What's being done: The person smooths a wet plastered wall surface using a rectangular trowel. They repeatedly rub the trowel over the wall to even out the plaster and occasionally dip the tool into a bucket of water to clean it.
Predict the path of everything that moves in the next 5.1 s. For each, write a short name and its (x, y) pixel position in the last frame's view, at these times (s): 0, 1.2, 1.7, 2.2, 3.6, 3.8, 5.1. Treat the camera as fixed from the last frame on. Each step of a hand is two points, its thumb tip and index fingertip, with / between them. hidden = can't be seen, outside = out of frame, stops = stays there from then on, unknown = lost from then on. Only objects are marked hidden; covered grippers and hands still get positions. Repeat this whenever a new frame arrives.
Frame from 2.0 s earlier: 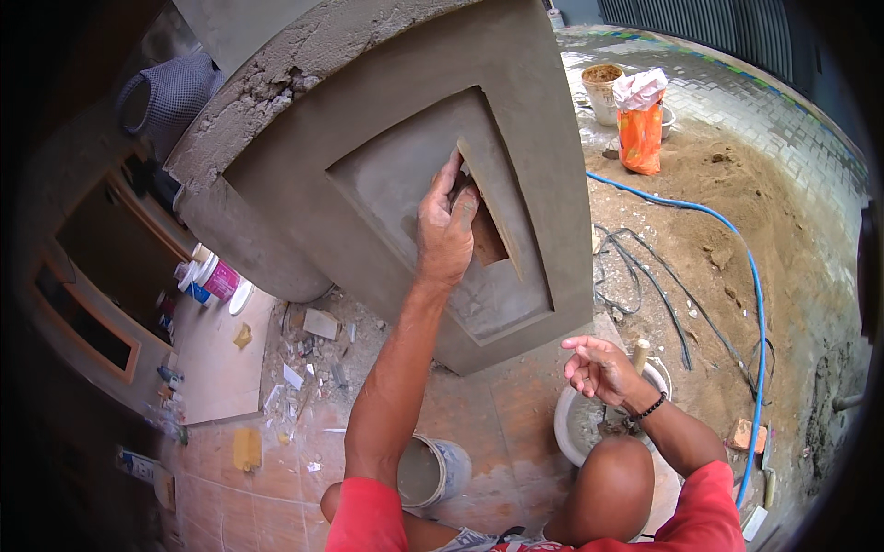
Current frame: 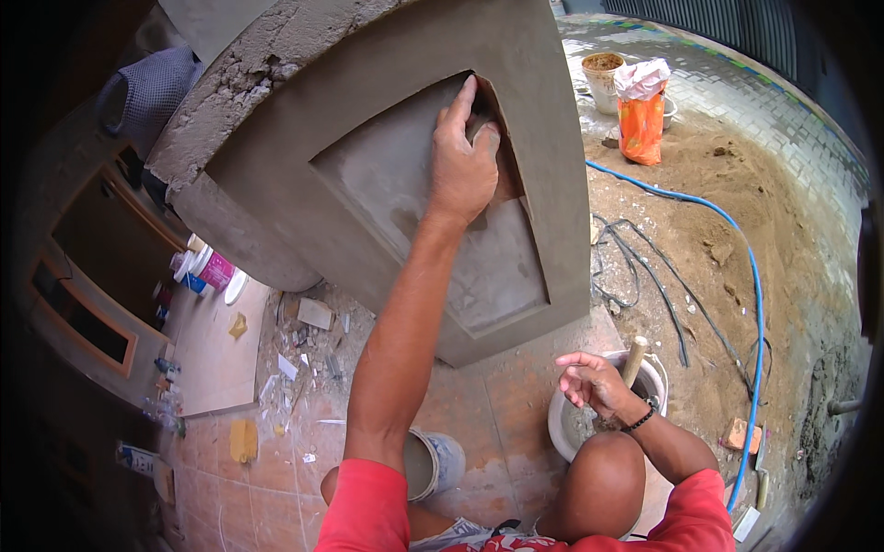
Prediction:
rectangular plastering trowel with wooden handle: (499, 144) (519, 234) (551, 320) (560, 163) (589, 85) (542, 104) (493, 209)
left hand: (491, 127)/(472, 84) (513, 221)/(500, 182) (520, 325)/(534, 279) (414, 398)/(400, 356) (427, 423)/(423, 388) (430, 423)/(429, 389) (442, 437)/(445, 407)
right hand: (570, 370)/(560, 364) (566, 374)/(557, 367) (561, 302)/(532, 287) (571, 192)/(558, 136) (594, 95)/(580, 39) (559, 125)/(541, 67) (506, 223)/(518, 157)

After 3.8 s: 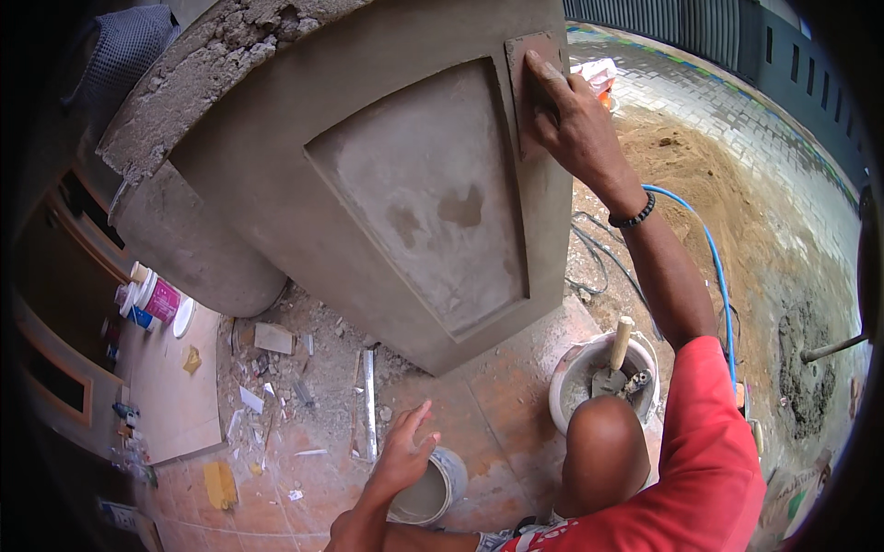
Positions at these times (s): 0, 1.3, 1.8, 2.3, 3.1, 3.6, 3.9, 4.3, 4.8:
rectangular plastering trowel with wooden handle: (535, 97) (499, 199) (437, 125) (368, 147) (361, 128) (416, 111) (404, 191) (438, 127) (358, 137)
left hand: (434, 436)/(426, 401) (448, 448)/(445, 417) (436, 454)/(431, 425) (441, 452)/(435, 422) (446, 452)/(443, 419) (451, 455)/(450, 423) stops
right hand: (550, 117)/(537, 62) (522, 210)/(517, 147) (457, 136)/(468, 89) (393, 161)/(397, 109) (360, 142)/(374, 93) (415, 113)/(441, 72) (412, 195)/(424, 132) (464, 127)/(472, 89) (381, 142)/(392, 102)

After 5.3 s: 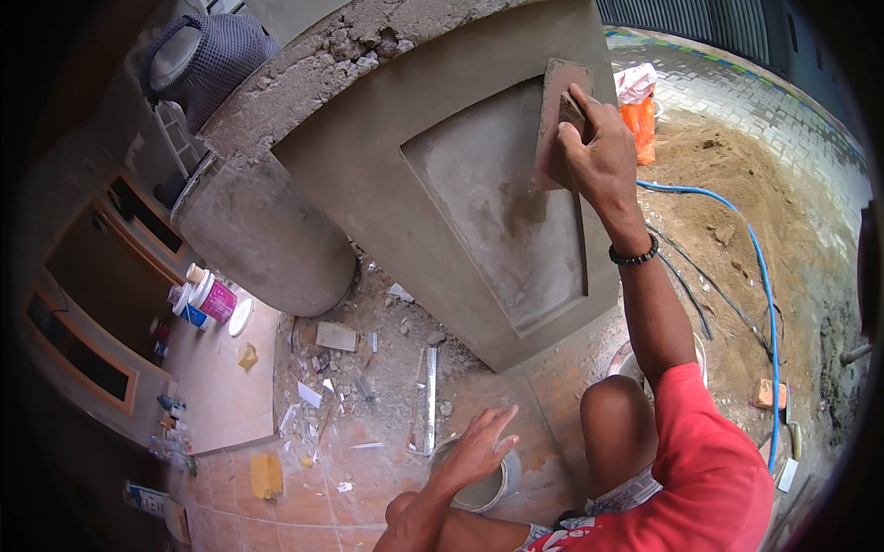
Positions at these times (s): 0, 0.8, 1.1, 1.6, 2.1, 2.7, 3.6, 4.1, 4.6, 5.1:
rectangular plastering trowel with wooden handle: (561, 126) (483, 122) (355, 241) (577, 174) (584, 110) (606, 284) (465, 459) (552, 328) (554, 209) (544, 144)
left hand: (516, 439)/(514, 407) (518, 446)/(516, 412) (520, 445)/(518, 412) (527, 449)/(526, 416) (533, 447)/(533, 415) (514, 428)/(516, 391) (398, 472)/(389, 443) (538, 361)/(532, 331) (547, 213)/(530, 163) (543, 143)/(516, 93)
right hand: (565, 128)/(575, 90) (488, 119)/(506, 90) (372, 234)/(374, 178) (592, 160)/(592, 118) (590, 117)/(574, 78) (599, 272)/(582, 264) (455, 449)/(454, 450) (568, 305)/(535, 307) (619, 332)/(609, 329) (628, 342)/(620, 340)

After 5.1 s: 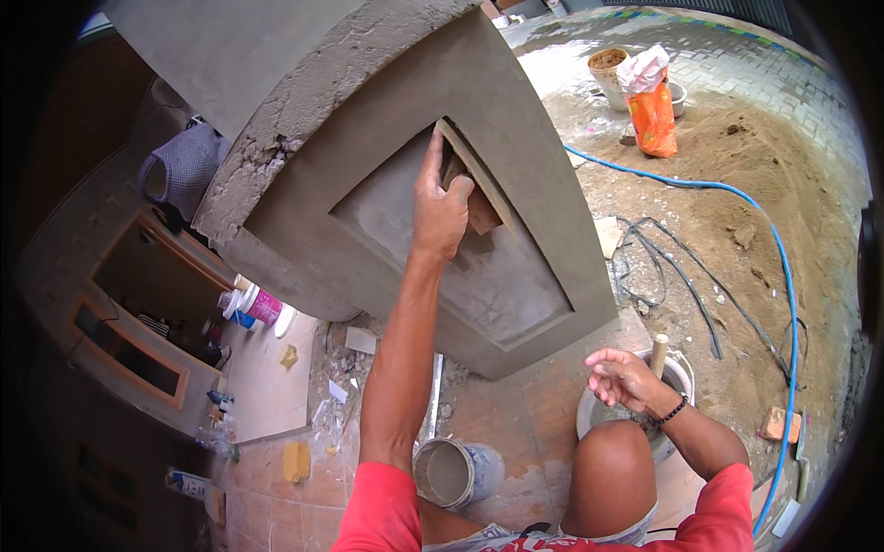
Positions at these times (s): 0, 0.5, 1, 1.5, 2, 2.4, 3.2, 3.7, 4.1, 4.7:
rectangular plastering trowel with wooden handle: (474, 179) (479, 177) (486, 195) (502, 202) (488, 184) (504, 212) (486, 173) (541, 299) (568, 343) (557, 195)
left hand: (467, 181)/(445, 131) (474, 181)/(450, 126) (477, 201)/(452, 146) (495, 205)/(470, 153) (479, 185)/(452, 133) (495, 214)/(473, 160) (482, 174)/(455, 122) (534, 306)/(522, 260) (547, 358)/(557, 325) (464, 402)/(458, 368)
right hand: (597, 368)/(590, 364) (598, 370)/(591, 367) (596, 376)/(590, 372) (595, 383)/(589, 379) (590, 385)/(584, 382) (590, 387)/(584, 384) (589, 388)/(584, 384) (589, 365)/(584, 363) (546, 350)/(534, 357) (573, 201)/(562, 144)

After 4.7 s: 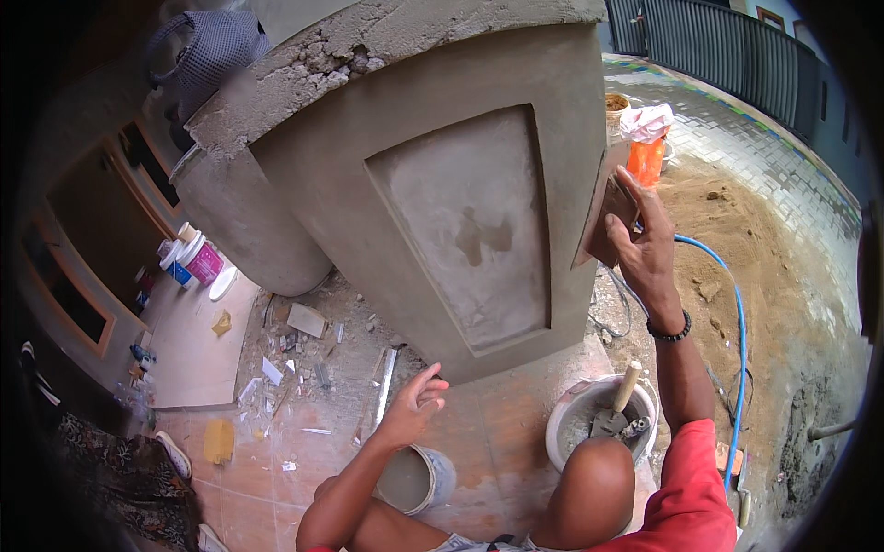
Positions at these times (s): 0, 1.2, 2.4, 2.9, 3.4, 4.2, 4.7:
rectangular plastering trowel with wooden handle: (602, 210) (599, 189) (600, 180) (573, 322) (545, 340) (525, 176) (538, 250)
left hand: (441, 403)/(436, 366) (449, 455)/(452, 411) (458, 469)/(465, 432) (483, 402)/(487, 363) (526, 331)/(533, 302) (528, 164)/(518, 120) (533, 235)/(524, 199)
right hand: (613, 220)/(622, 167) (609, 205)/(596, 150) (611, 197)/(600, 150) (592, 322)/(573, 285) (556, 313)/(526, 304) (553, 353)/(537, 348) (554, 366)/(540, 361)

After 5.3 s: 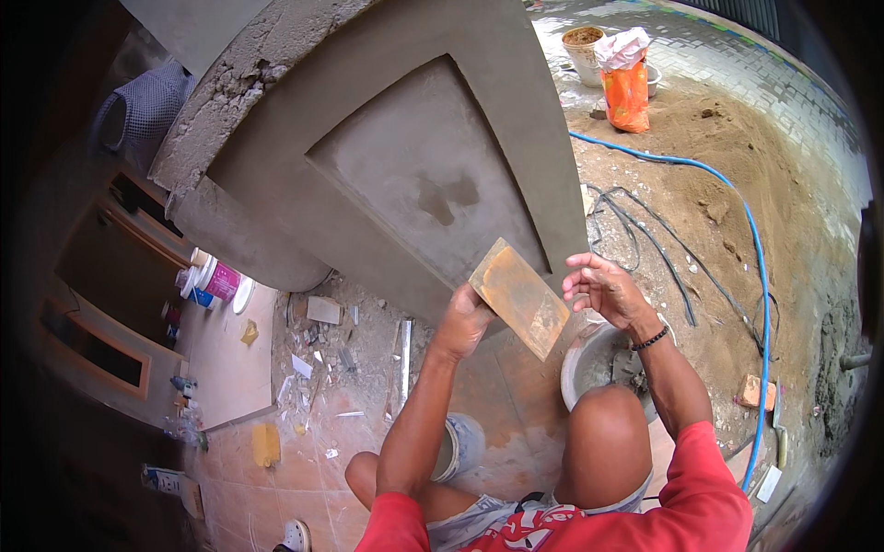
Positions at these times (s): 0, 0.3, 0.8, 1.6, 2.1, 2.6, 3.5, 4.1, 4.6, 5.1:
rectangular plastering trowel with wooden handle: (519, 298) (532, 317) (540, 128) (436, 131) (429, 106) (371, 137) (376, 137) (372, 189) (411, 118) (316, 204)
left hand: (503, 303)/(503, 272) (512, 317)/(514, 280) (438, 386)/(435, 354) (453, 405)/(454, 372) (456, 407)/(458, 376) (458, 406)/(461, 374) (464, 411)/(468, 379) stops
right hand: (584, 274)/(570, 268) (542, 302)/(516, 295) (553, 139)/(543, 91) (451, 132)/(460, 94) (443, 105)/(456, 68) (383, 134)/(398, 97) (379, 142)/(380, 96) (383, 187)/(384, 138) (427, 115)/(441, 80) (328, 196)/(342, 158)

